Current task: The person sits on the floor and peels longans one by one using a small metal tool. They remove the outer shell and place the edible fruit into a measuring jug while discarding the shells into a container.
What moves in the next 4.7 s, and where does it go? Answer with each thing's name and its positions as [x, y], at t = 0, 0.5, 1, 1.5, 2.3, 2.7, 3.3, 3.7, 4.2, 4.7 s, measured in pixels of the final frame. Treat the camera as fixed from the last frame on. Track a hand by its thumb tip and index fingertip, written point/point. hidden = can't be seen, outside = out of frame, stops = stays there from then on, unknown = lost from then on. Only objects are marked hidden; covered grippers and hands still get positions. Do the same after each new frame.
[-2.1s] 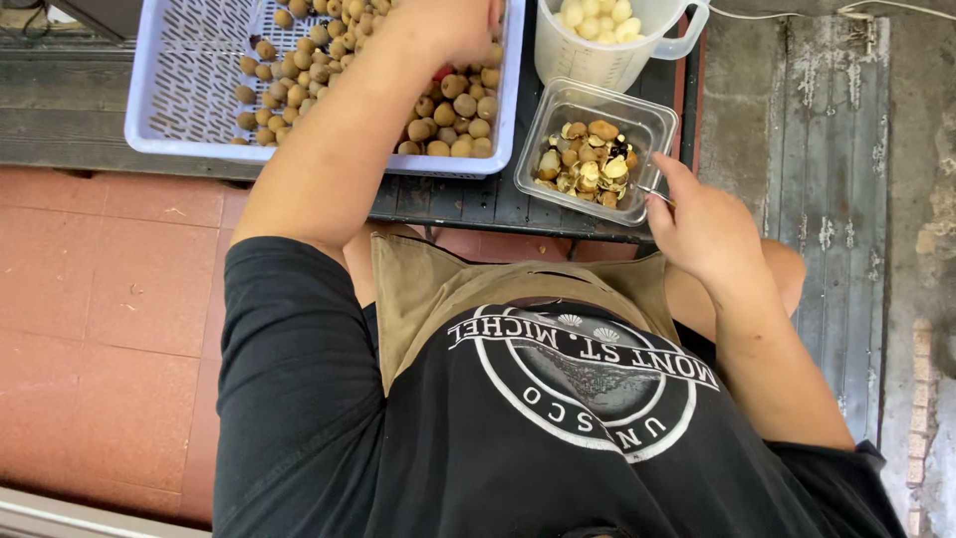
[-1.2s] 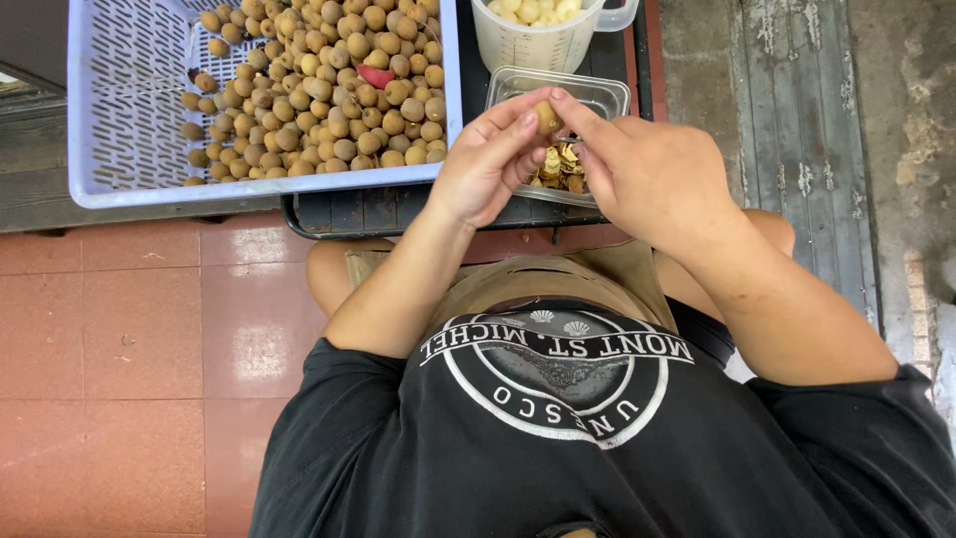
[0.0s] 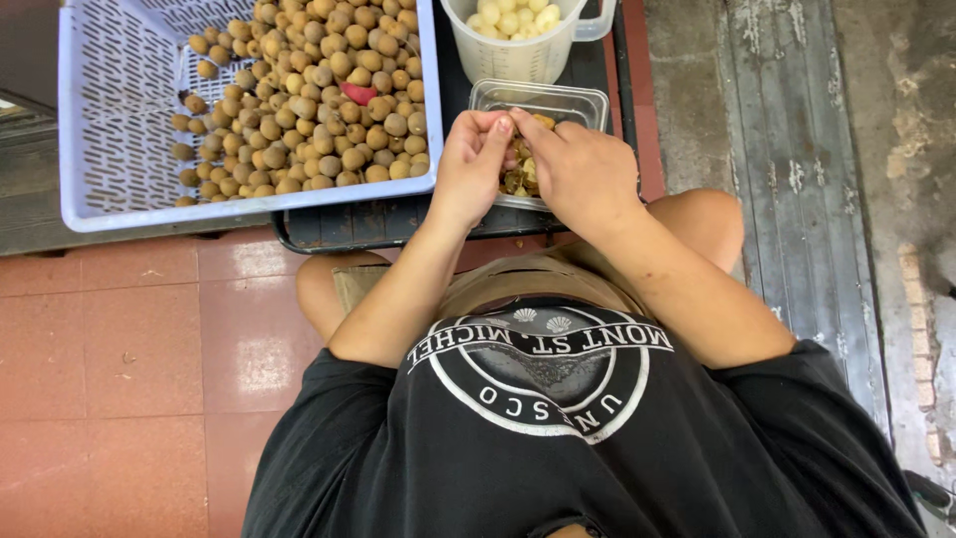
small metal tool: hidden hidden [543, 133] [535, 150] [536, 153] [548, 169] [542, 150] [547, 148] [561, 135] hidden
longan fruit: [511, 131] [526, 167] [513, 131] [521, 147] [525, 154] [531, 168] [522, 148] [527, 151] [524, 138] [531, 138]
left hand: [506, 125]/[507, 126] [521, 155]/[526, 157] [499, 128]/[511, 115] [508, 137]/[527, 131] [513, 121]/[533, 144] [524, 139]/[522, 166] [508, 113]/[533, 170] [510, 116]/[521, 165] [522, 142]/[530, 119] [526, 148]/[530, 115]
right hand: [535, 149]/[514, 115] [574, 115]/[560, 91] [561, 149]/[557, 131] [548, 161]/[543, 147] [549, 161]/[555, 154] [552, 169]/[556, 181] [549, 147]/[551, 172] [556, 147]/[554, 172] [573, 137]/[571, 153] [566, 157]/[538, 124]

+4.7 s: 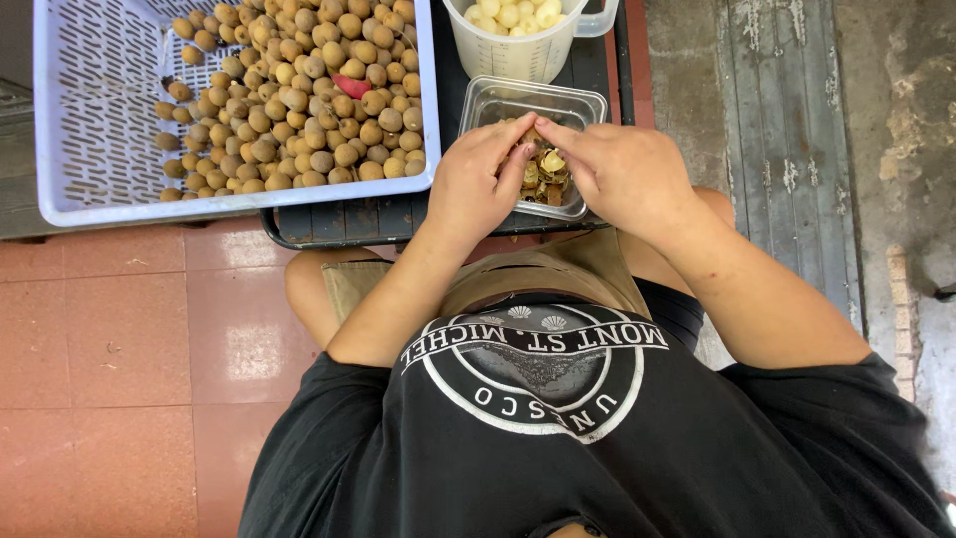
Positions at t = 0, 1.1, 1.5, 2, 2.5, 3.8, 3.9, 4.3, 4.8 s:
small metal tool: hidden [566, 143] [546, 137] [555, 137] hidden outside outside [540, 129] [517, 161]
longan fruit: [532, 138] [504, 126] [527, 130] [502, 114] [526, 139] hidden hidden hidden hidden
left hand: [527, 148]/[531, 114] [499, 135]/[503, 108] [519, 147]/[525, 121] [488, 129]/[492, 104] [513, 143]/[510, 119] [406, 9]/[403, 2] outside outside outside
right hand: [568, 156]/[539, 123] [568, 146]/[553, 131] [556, 150]/[538, 114] [558, 155]/[541, 135] [552, 160]/[532, 111] outside [565, 21]/outside [550, 137]/[526, 113] [528, 164]/[505, 146]

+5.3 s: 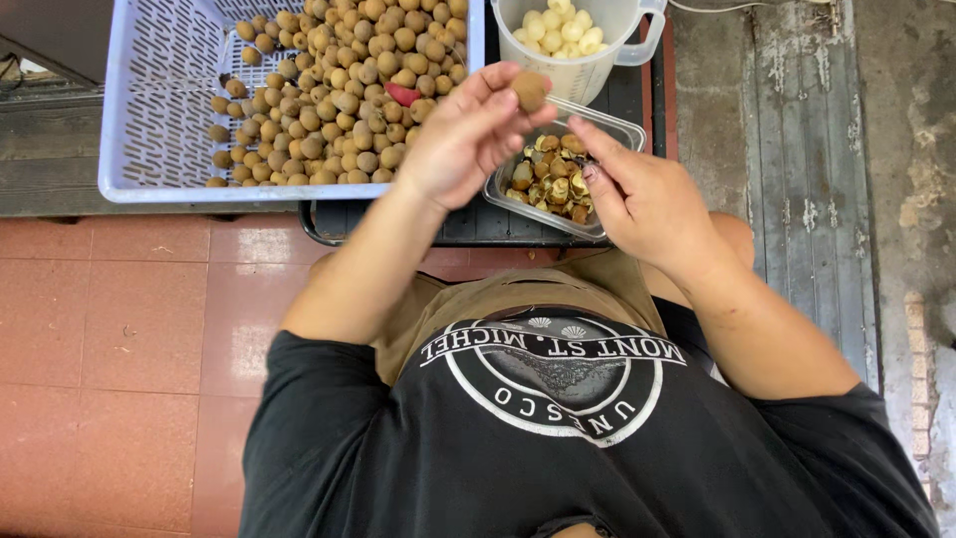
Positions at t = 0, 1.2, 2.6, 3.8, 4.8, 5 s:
longan fruit: [529, 91] [558, 161] [555, 177] [550, 154] [556, 170] [557, 174]
left hand: [507, 89]/[526, 60] [557, 168]/[573, 148] [554, 183]/[558, 153] [540, 165]/[550, 131] [550, 161]/[556, 161] [557, 176]/[561, 162]
right hand: [588, 173]/[574, 120] [590, 177]/[565, 144] [594, 187]/[601, 180] [584, 182]/[581, 171] [579, 190]/[591, 183] [581, 193]/[592, 188]

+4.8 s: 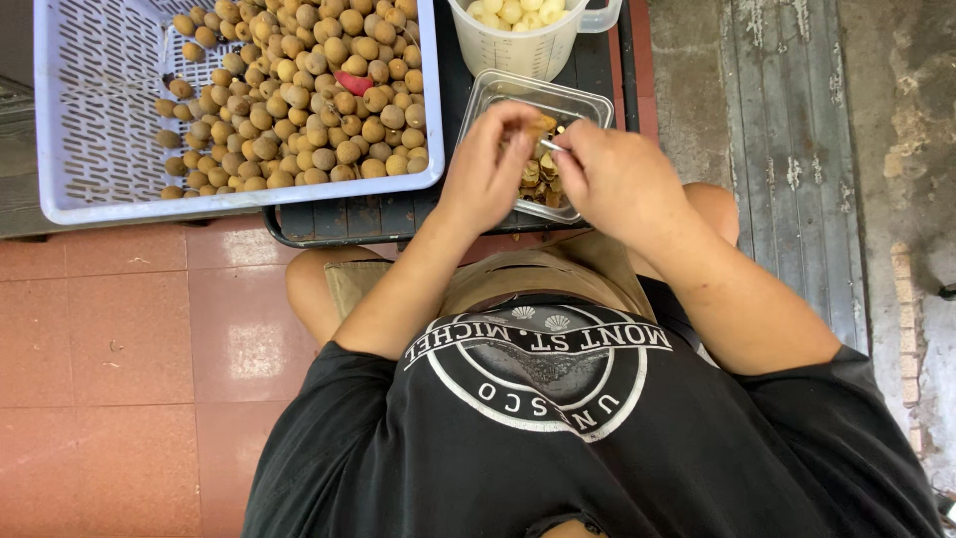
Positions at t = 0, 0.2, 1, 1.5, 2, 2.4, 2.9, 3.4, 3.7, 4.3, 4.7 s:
small metal tool: [551, 145] [544, 146] [534, 154] [569, 140] hidden hidden hidden hidden hidden hidden hidden
longan fruit: [530, 140] [531, 144] [519, 146] [531, 135] [534, 137] [532, 140] [552, 134] [533, 120] [539, 127] [534, 139] [536, 149]
left hand: [523, 131]/[530, 131] [531, 146]/[535, 131] [508, 103]/[532, 155] [518, 132]/[536, 122] [532, 151]/[535, 113] [522, 141]/[532, 116] [528, 137]/[534, 120] [523, 134]/[536, 110] [520, 131]/[537, 118] [536, 145]/[547, 117] [523, 133]/[544, 123]
right hand: [555, 159]/[567, 151] [557, 162]/[568, 155] [544, 156]/[541, 175] [579, 140]/[573, 147] [567, 159]/[540, 122] [564, 156]/[541, 128] [576, 131]/[561, 112] [563, 135]/[545, 108] [561, 127]/[553, 108] [581, 155]/[537, 117] [560, 152]/[528, 124]

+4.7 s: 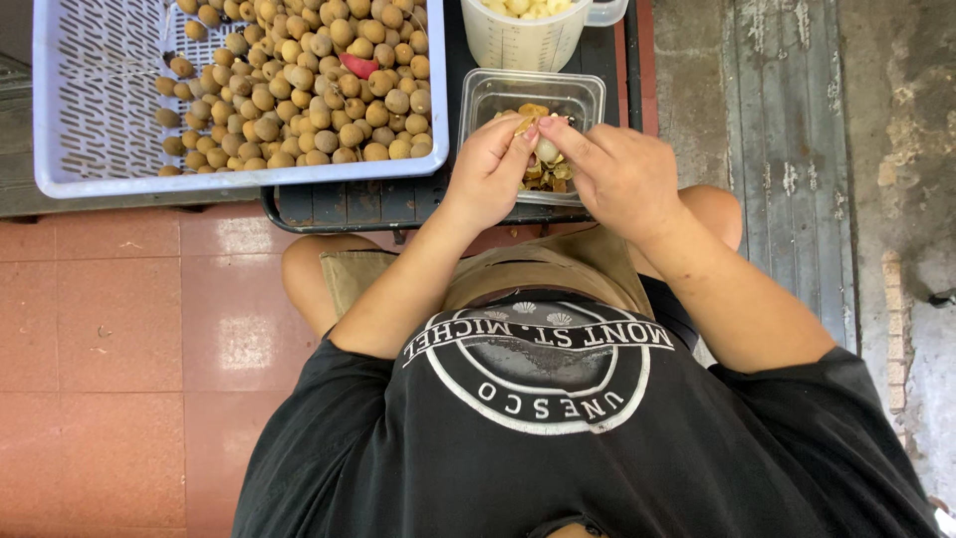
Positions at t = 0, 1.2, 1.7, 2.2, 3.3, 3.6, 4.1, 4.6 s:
longan fruit: [547, 148] [595, 24] hidden hidden hidden hidden hidden hidden
longan fruit: hidden hidden hidden hidden [520, 130] [524, 124] [551, 176] [522, 127]
left hand: [534, 131]/[556, 122] [518, 142]/[533, 113] [399, 11]/outside outside [509, 130]/[529, 107] [517, 131]/[531, 107] [545, 178]/[564, 160] [515, 146]/[519, 106]
right hand: [571, 152]/[541, 123] [609, 48]/[597, 29] [590, 60]/[583, 21] [568, 159]/[555, 112] [561, 162]/[526, 111] [559, 146]/[530, 107] [582, 134]/[568, 115] [561, 158]/[554, 151]

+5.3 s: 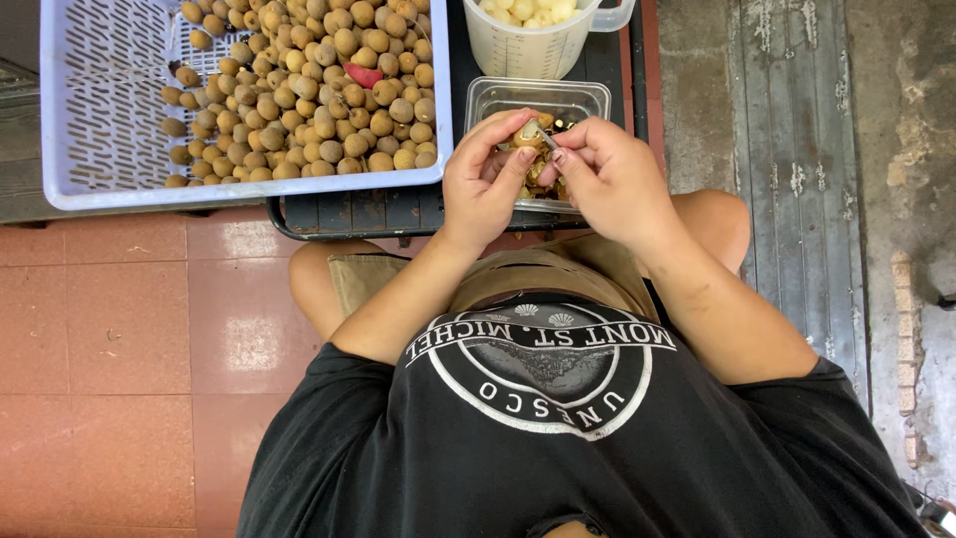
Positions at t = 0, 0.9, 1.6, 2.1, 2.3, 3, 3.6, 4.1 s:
small metal tool: [548, 140] [558, 156] [558, 176] [552, 147] [570, 144] [573, 146] [576, 147] [570, 153]
longan fruit: [529, 138] [541, 156] [544, 172] [529, 145] [531, 147] [536, 138] [538, 148] [528, 141]
left hand: [527, 150]/[530, 116] [533, 147]/[541, 142] [538, 139]/[539, 171] [516, 112]/[525, 166] [520, 124]/[539, 150] [534, 153]/[536, 112] [527, 155]/[536, 127] [525, 157]/[526, 124]
right hand: [558, 154]/[553, 150] [564, 167]/[583, 162] [561, 178]/[563, 202] [562, 151]/[561, 176] [582, 140]/[575, 172] [570, 159]/[539, 126] [586, 156]/[557, 131] [578, 166]/[559, 117]

